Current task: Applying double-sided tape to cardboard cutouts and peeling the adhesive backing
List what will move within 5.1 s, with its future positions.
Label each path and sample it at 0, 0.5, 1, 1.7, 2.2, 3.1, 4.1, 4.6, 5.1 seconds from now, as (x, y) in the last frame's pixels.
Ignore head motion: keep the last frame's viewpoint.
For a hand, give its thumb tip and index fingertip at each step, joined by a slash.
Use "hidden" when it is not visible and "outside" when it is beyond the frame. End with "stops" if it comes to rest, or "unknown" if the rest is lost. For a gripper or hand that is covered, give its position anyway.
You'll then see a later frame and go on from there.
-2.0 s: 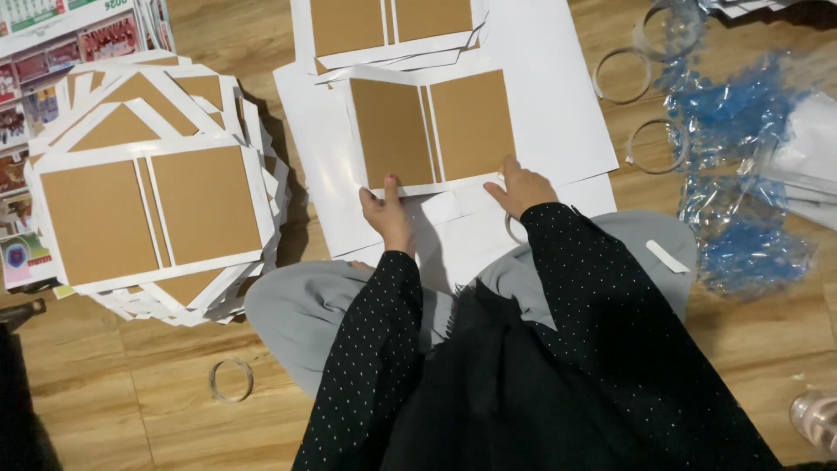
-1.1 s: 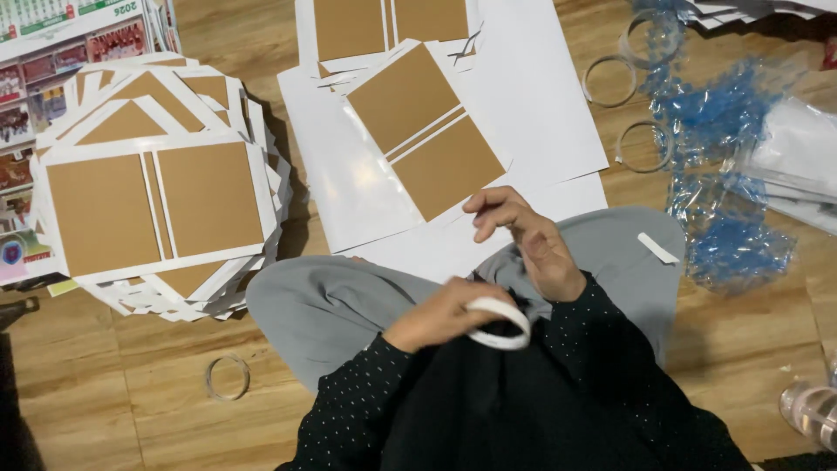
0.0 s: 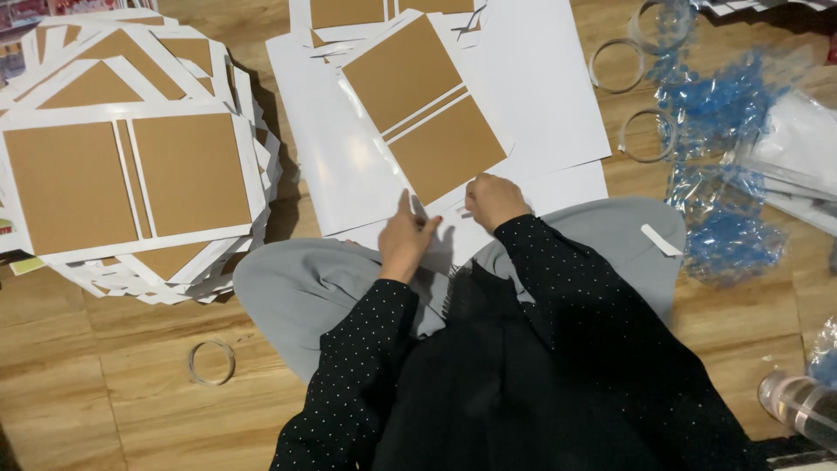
white double-sided tape roll: (484, 217) (470, 216) (467, 216) (512, 192) (549, 173) (543, 180) (535, 186) (552, 157) (522, 195)
left hand: (441, 219)/(410, 196) (429, 205)/(426, 194) (428, 212)/(427, 196) (425, 206)/(427, 185) (434, 211)/(427, 184) (438, 211)/(428, 190) (463, 216)/(467, 197) (487, 200)/(502, 178) (496, 211)/(493, 174)
right hand: (472, 207)/(473, 201) (446, 203)/(450, 199) (449, 205)/(451, 202) (449, 205)/(453, 202) (513, 164)/(519, 161) (519, 164)/(518, 162) (516, 164)/(516, 165) (507, 161)/(506, 165) (498, 129)/(518, 133)

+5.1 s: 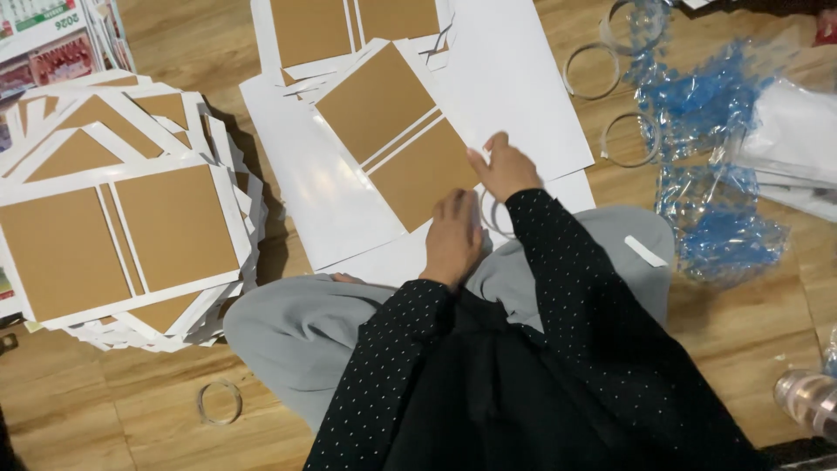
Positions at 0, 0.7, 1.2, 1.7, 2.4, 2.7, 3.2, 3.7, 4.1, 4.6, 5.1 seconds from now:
brown cardboard cover with white border: (403, 140) (385, 126) (359, 93) (92, 232) stops
brown cardboard cover with white border: (352, 12) (352, 12) (352, 12) (352, 12) (352, 12) (350, 1) (362, 26) (412, 150) stops
white double-sided tape roll: (501, 213) (496, 242) (494, 242) (480, 239) (489, 221) (488, 209) (489, 198) (468, 235) (465, 275) (444, 254) (409, 246)
left hand: (478, 230)/(471, 193) (347, 197)/(328, 188) (247, 168)/(244, 150) (12, 353)/outside (326, 96)/(326, 82) (338, 52)/(346, 44) (371, 64)/(373, 64) (470, 239)/(456, 219) (430, 261)/(429, 257) (343, 227)/(341, 219) (357, 227)/(353, 218)
right hand: (469, 151)/(491, 151) (459, 215)/(476, 193) (457, 210)/(466, 199) (443, 215)/(453, 200) (459, 182)/(471, 150) (461, 170)/(468, 138) (470, 149)/(479, 132) (479, 215)/(467, 193) (441, 259)/(446, 253) (415, 231)/(421, 231) (378, 225)/(380, 228)

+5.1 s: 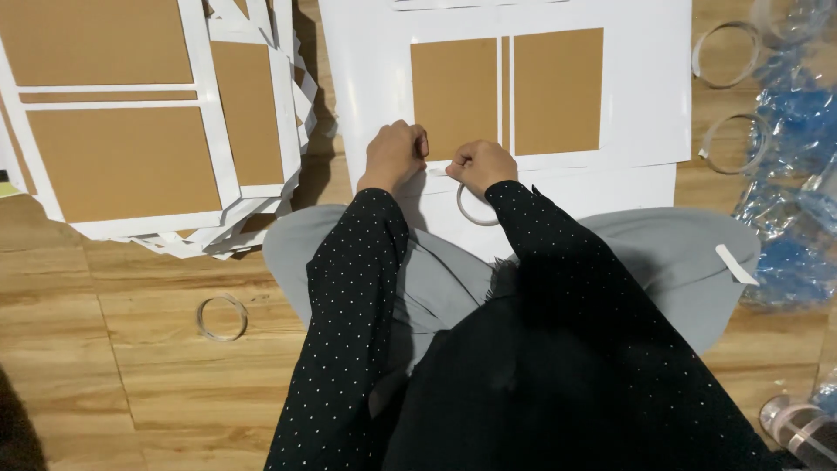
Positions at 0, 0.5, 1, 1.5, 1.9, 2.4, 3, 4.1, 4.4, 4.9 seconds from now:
white double-sided tape roll: (481, 201) (481, 200) (490, 196) (555, 183) (627, 176) (633, 174) (631, 174) (620, 180) (621, 178) (617, 186)
left hand: (421, 166)/(421, 155) (421, 165)/(420, 153) (421, 165)/(420, 138) (421, 159)/(422, 135) (417, 155)/(418, 135) (431, 170)/(413, 136) (433, 167)/(415, 134) (494, 200)/(458, 160) (579, 191)/(596, 150) (582, 184)/(602, 154)
right hand: (453, 170)/(453, 173) (454, 169)/(456, 171) (456, 167)/(459, 168) (520, 155)/(530, 156) (592, 155)/(605, 153) (610, 147)/(617, 149) (609, 144)/(617, 147) (606, 145)/(610, 150) (607, 148)/(610, 146) (643, 112)/(639, 109)

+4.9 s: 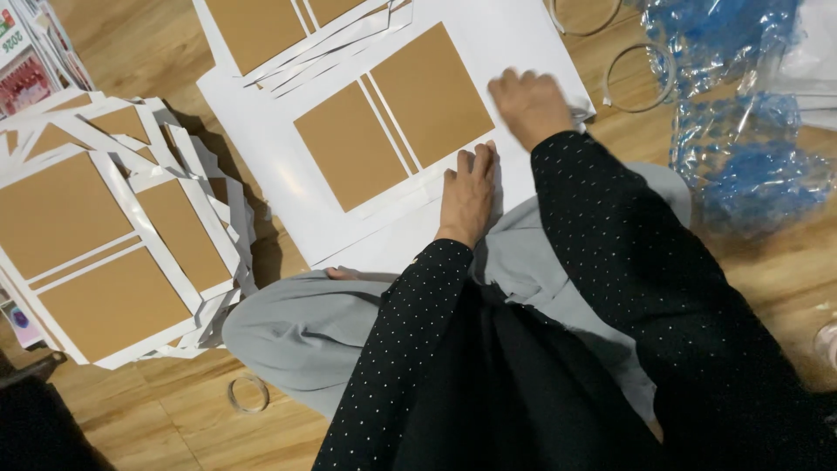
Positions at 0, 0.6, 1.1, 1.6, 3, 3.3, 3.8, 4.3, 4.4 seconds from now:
brown cardboard cover with white border: (390, 124) (390, 124) (382, 117) (363, 92) (379, 96) stops
white double-sided tape roll: (517, 174) (506, 191) hidden hidden (465, 208) (447, 202) hidden hidden hidden
left hand: (486, 183)/(491, 150) (374, 216)/(364, 218) (333, 191)/(325, 197) (296, 130)/(269, 123) (387, 231)/(383, 224) (398, 207)/(396, 199) stops
right hand: (513, 96)/(507, 95) (450, 158)/(478, 110) (463, 181)/(475, 129) (442, 215)/(445, 179) (441, 199)/(443, 196) (418, 193)/(420, 191) stops

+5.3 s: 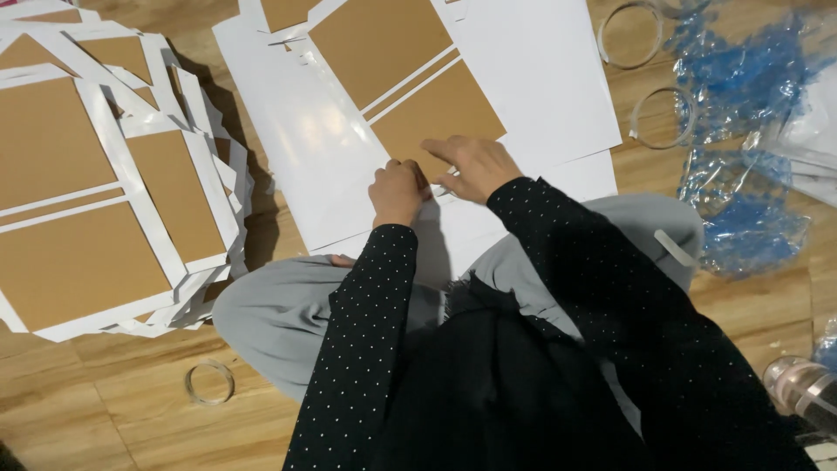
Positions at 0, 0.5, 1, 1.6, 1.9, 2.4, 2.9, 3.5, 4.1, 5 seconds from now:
white double-sided tape roll: (468, 177) (476, 180) (470, 193) (463, 193) (465, 202) (480, 198) (466, 198) (521, 193) (661, 139) (657, 115)
left hand: (418, 191)/(412, 173) (422, 193)/(412, 172) (435, 197)/(434, 193) (436, 195)/(431, 193) (434, 192)/(434, 192) (437, 192)/(435, 191) (438, 191)/(433, 192) (443, 192)/(437, 190) (444, 181)/(452, 200) (428, 174)/(419, 142)
right hand: (436, 178)/(431, 151) (451, 173)/(453, 164) (448, 186)/(446, 179) (442, 193)/(448, 187) (441, 192)/(442, 192) (441, 210)/(444, 205) (438, 201)/(446, 189) (474, 206)/(480, 208) (596, 124)/(625, 77) (446, 205)/(446, 202)

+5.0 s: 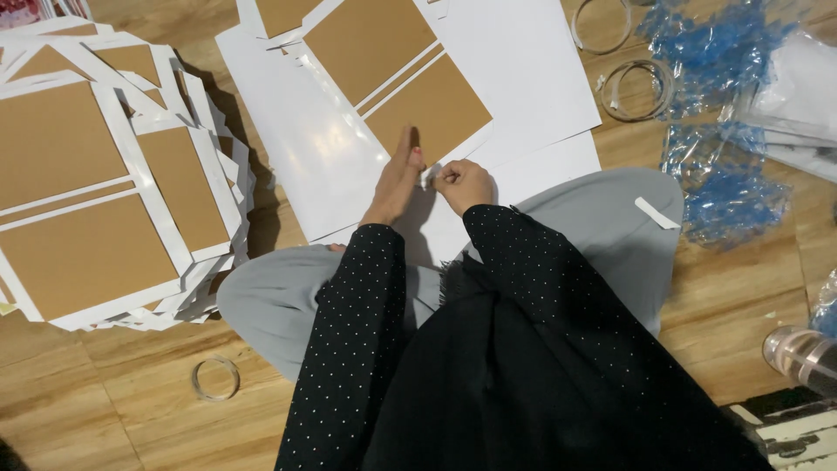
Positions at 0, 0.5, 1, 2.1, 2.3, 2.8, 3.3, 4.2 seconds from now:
left hand: (417, 145)/(409, 122) (419, 181)/(408, 129) (423, 176)/(406, 121) (427, 179)/(400, 112) (420, 179)/(401, 112) (413, 177)/(375, 154) (366, 209)/(444, 190) (425, 186)/(423, 206)
right hand: (438, 184)/(438, 182) (437, 179)/(438, 181) (433, 178)/(440, 178) (434, 164)/(460, 170) (442, 166)/(462, 168) (459, 177)/(460, 168) (458, 209)/(461, 199) (646, 110)/(650, 105)

